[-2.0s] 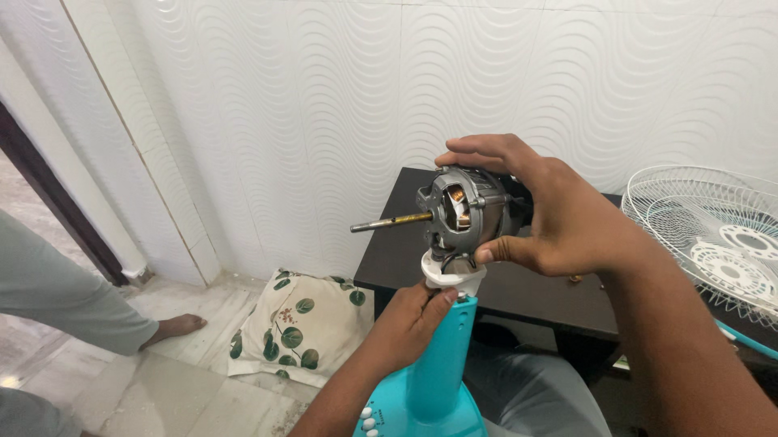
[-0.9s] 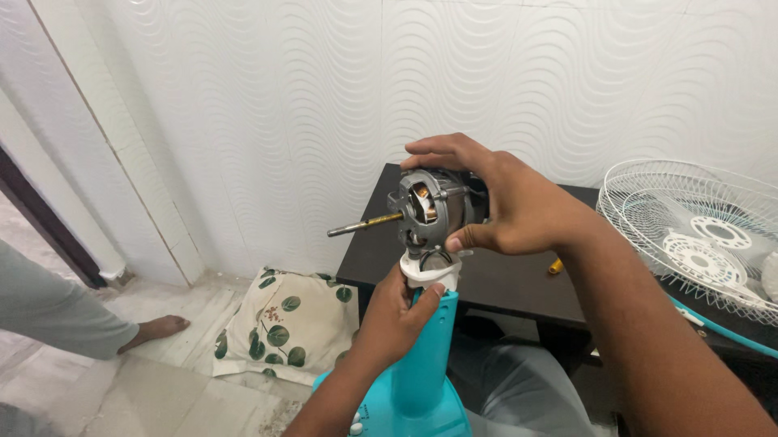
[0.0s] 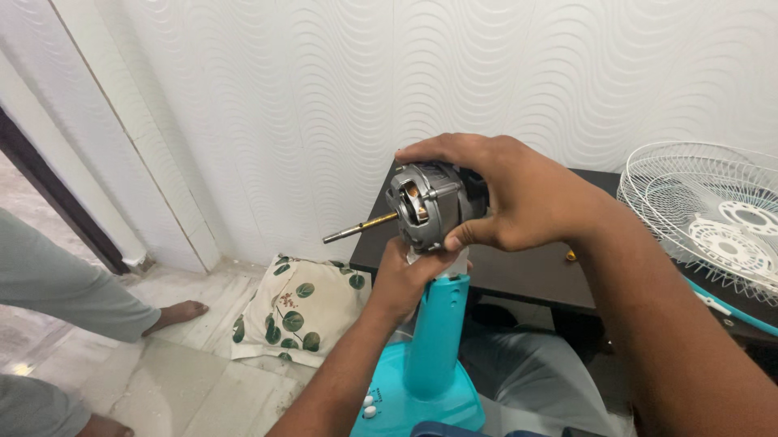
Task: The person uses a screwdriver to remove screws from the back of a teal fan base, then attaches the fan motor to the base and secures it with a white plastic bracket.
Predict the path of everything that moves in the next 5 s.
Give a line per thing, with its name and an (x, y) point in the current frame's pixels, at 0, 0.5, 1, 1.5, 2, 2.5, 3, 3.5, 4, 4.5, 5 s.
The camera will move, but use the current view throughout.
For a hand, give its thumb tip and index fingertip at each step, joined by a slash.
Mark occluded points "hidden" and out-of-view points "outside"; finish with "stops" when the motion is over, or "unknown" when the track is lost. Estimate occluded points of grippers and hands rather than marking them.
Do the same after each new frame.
teal fan base: (432, 358) (428, 358) (426, 351) (432, 350) (433, 352) (431, 348) (437, 345) stops
grey fan motor with white neck: (434, 206) (445, 213) (445, 207) (442, 204) (436, 202) (420, 198) (426, 196) (429, 196) (426, 194) (430, 193) (435, 195)
left hand: (452, 252)/(458, 242) (453, 257)/(455, 246) (448, 254)/(457, 250) (445, 248)/(452, 246) (444, 245)/(451, 244) (438, 238)/(452, 241) (441, 236)/(454, 239) (445, 231)/(457, 238) (437, 227)/(451, 234) (438, 222)/(452, 235) (443, 223)/(457, 235)
right hand: (453, 254)/(404, 155) (453, 254)/(469, 174) (413, 336)/(444, 275) (414, 334)/(434, 286) (415, 330)/(437, 282) (413, 323)/(435, 285) (418, 323)/(437, 284) (420, 323)/(442, 285) stops

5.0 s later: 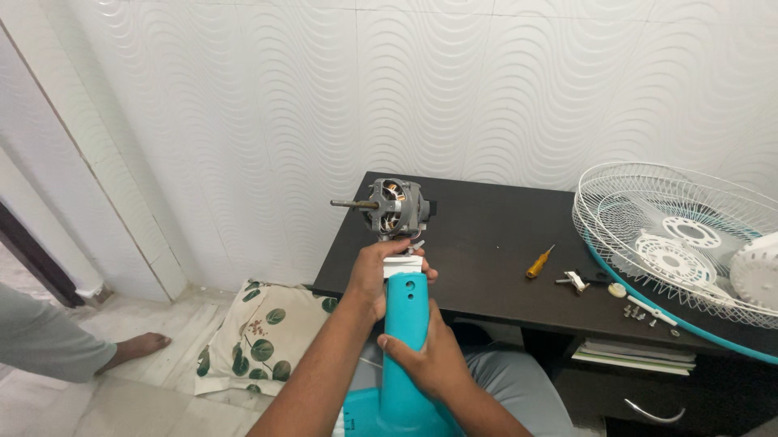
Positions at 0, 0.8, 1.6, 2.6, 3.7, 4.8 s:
grey fan motor with white neck: (396, 210) (407, 215) (397, 212) (395, 210) (394, 204) (412, 213)
left hand: (405, 238)/(419, 249) (411, 240)/(425, 253) (402, 238)/(418, 251) (398, 234)/(420, 250) (396, 230)/(418, 248) (416, 239)/(434, 254)
right hand: (381, 339)/(409, 301) (538, 285)/(543, 285) (570, 291)/(585, 293) (585, 284)/(596, 291) (568, 286)/(578, 280) (430, 304)/(434, 295)

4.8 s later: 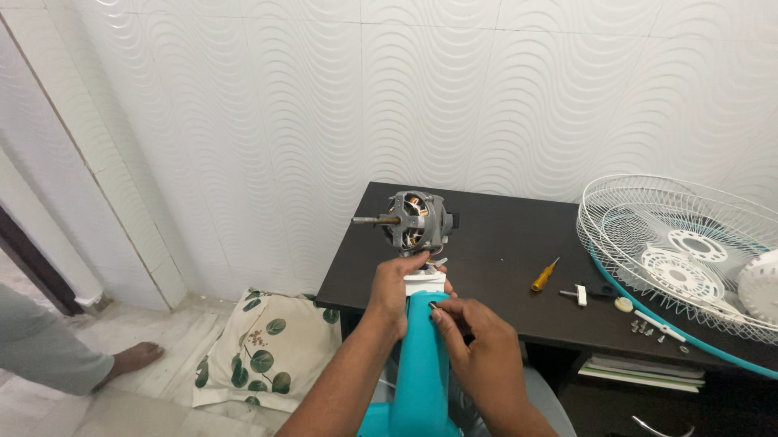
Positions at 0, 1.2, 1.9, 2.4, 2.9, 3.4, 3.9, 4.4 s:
teal fan base: (419, 374) (424, 394) (418, 381) (413, 382) (401, 376) (393, 374) (392, 355) (421, 362)
grey fan motor with white neck: (417, 223) (432, 227) (418, 230) (405, 232) (408, 232) (410, 234) (446, 204) (457, 219)
left hand: (421, 250)/(440, 265) (451, 270)/(419, 265) (437, 333)/(429, 302) (453, 338)/(440, 296) (449, 333)/(417, 285) (443, 349)/(417, 300) (429, 324)/(413, 261) (417, 318)/(428, 283)
right hand: (436, 317)/(439, 308) (452, 301)/(439, 301) (444, 305)/(437, 295) (462, 305)/(443, 291) (447, 308)/(433, 290) (455, 270)/(424, 284) (451, 228)/(424, 227) (444, 240)/(448, 265)

